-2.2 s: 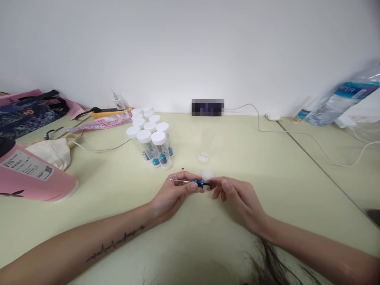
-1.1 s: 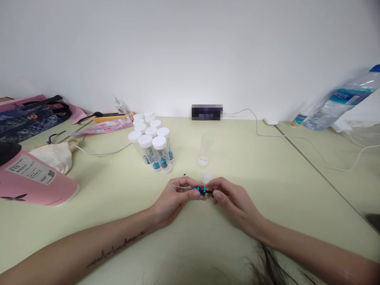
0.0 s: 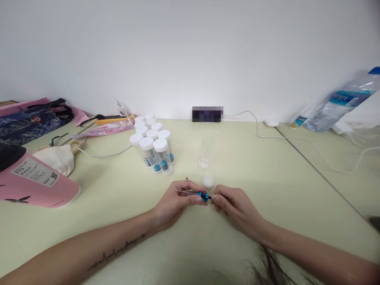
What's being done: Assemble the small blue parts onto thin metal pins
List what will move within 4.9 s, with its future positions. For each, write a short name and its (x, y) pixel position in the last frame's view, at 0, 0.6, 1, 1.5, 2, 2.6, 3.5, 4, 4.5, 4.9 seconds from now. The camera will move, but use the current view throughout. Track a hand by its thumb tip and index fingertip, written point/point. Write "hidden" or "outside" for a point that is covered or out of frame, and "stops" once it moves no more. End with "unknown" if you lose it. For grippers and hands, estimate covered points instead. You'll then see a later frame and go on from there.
right hand: (213, 195)/(219, 207) (214, 193)/(217, 206) (212, 197)/(216, 206) (212, 199)/(214, 201) (211, 199)/(217, 207) (215, 194)/(218, 211) (211, 200)/(212, 200) (212, 198)/(212, 195) (212, 195)/(215, 207) (213, 198)/(216, 208)

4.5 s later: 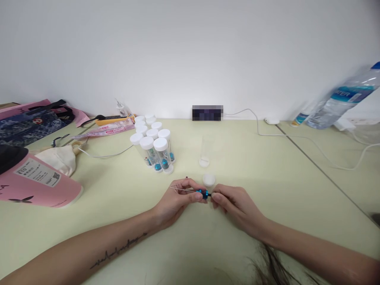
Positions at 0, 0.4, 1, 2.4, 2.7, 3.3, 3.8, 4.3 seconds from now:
right hand: (213, 194)/(216, 206) (213, 196)/(217, 206) (212, 198)/(218, 210) (213, 196)/(212, 192) (214, 195)/(216, 205) (212, 199)/(214, 197) (216, 191)/(217, 210) (212, 196)/(212, 192)

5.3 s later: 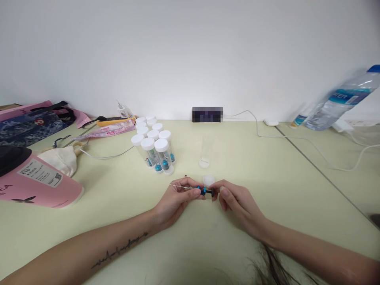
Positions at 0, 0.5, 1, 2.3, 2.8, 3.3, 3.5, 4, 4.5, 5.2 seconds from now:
right hand: (221, 187)/(215, 199) (215, 190)/(216, 205) (213, 197)/(211, 190) (215, 192)/(209, 186) (214, 194)/(212, 196) (213, 192)/(216, 205) (213, 196)/(213, 195) (213, 196)/(212, 195) (217, 192)/(217, 210) (213, 196)/(214, 202)

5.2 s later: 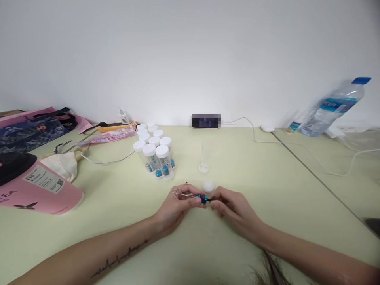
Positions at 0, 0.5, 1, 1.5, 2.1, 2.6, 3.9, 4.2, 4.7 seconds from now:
blue and black part with thin metal pins and black screw: (202, 199) (201, 196) (201, 196) (201, 197) (201, 196) (203, 190) (203, 192) (202, 189) (202, 189)
left hand: (201, 201)/(201, 197) (200, 198)/(200, 195) (200, 197)/(200, 194) (200, 197)/(201, 195) (201, 197)/(201, 194) (202, 190)/(203, 188) (204, 195)/(203, 188) (202, 193)/(202, 188) (201, 192)/(201, 188)
right hand: (212, 201)/(214, 207) (212, 199)/(213, 204) (215, 201)/(212, 198) (211, 203)/(212, 201) (219, 189)/(211, 194) (213, 199)/(212, 194) (215, 194)/(215, 195) (221, 190)/(212, 186) (224, 190)/(212, 186)

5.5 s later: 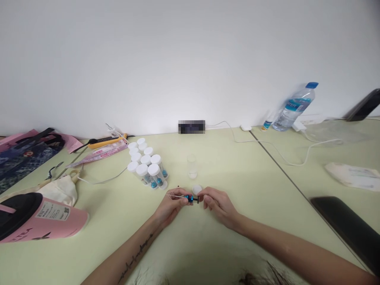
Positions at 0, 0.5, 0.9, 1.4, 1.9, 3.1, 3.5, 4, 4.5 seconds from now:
right hand: (205, 196)/(198, 198) (198, 202)/(199, 204) (197, 204)/(198, 203) (202, 199)/(195, 196) stops

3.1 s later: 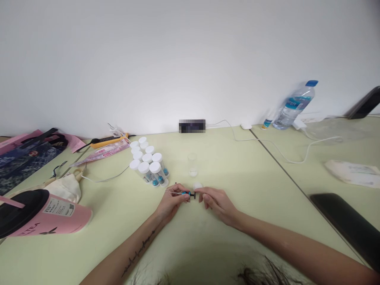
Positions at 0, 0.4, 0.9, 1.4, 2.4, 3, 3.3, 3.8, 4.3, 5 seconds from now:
blue and black part with thin metal pins and black screw: (187, 194) (187, 194) (187, 194) (187, 194) (187, 194) (191, 196) (190, 196) (192, 201) (192, 201) (191, 198)
left hand: (190, 196)/(188, 193) (190, 195)/(188, 193) (190, 196)/(188, 193) (190, 195)/(188, 193) (190, 196)/(188, 193) (192, 201)/(191, 195) (192, 201)/(191, 196) (193, 206)/(192, 200) (194, 206)/(192, 200) (192, 202)/(191, 197)
right hand: (204, 194)/(195, 192) (205, 194)/(195, 192) (205, 194)/(195, 193) (205, 194)/(194, 193) (204, 194)/(194, 192) (201, 195)/(202, 206) (198, 202)/(200, 200) (199, 201)/(204, 209) (198, 200)/(203, 209) (198, 203)/(199, 198)

